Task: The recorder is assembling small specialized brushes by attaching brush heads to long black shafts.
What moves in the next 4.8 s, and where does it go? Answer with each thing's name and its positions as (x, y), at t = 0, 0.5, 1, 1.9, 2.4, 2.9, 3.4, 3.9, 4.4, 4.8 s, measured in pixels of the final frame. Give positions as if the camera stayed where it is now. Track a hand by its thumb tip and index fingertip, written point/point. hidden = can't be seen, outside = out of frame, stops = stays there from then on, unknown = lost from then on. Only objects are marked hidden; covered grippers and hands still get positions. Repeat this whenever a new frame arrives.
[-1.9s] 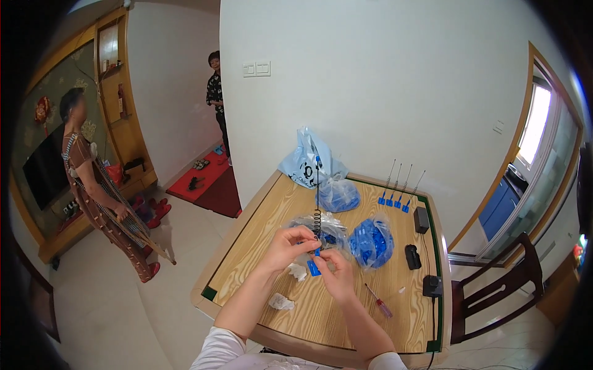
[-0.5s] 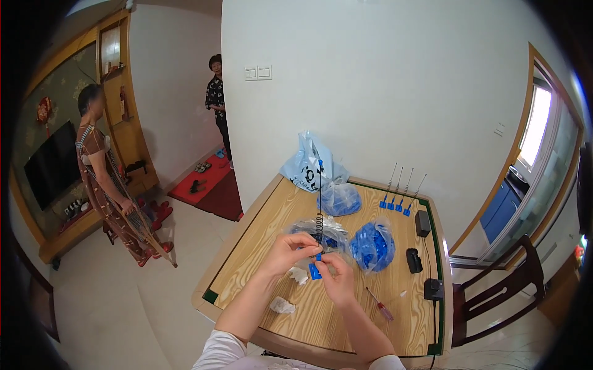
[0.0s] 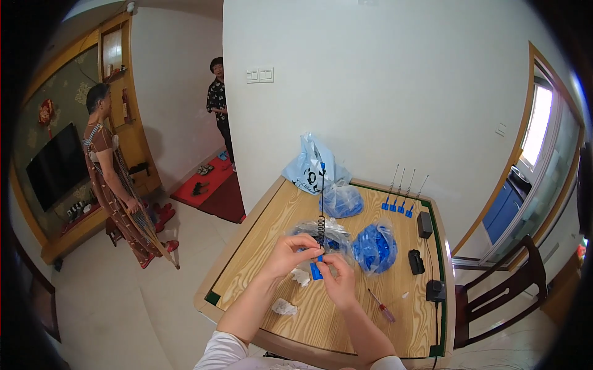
black spiral brush with blue base: (322, 230) (321, 230) (320, 230) (322, 231) (319, 231) (315, 228) (314, 227) (316, 228) (317, 248) (311, 288)
left hand: (318, 253)/(320, 249) (317, 252)/(318, 249) (318, 252)/(318, 249) (319, 254)/(320, 251) (318, 254)/(318, 252) (315, 252)/(315, 250) (314, 250)/(315, 250) (315, 251)/(316, 250) (315, 269)/(315, 267) (314, 299)/(312, 296)
right hand: (318, 264)/(320, 261) (319, 264)/(319, 260) (318, 264)/(318, 260) (319, 264)/(320, 261) (319, 264)/(319, 261) (317, 262)/(319, 260) (317, 262)/(318, 260) (318, 263)/(319, 261) (318, 278)/(320, 275) (315, 304)/(317, 299)

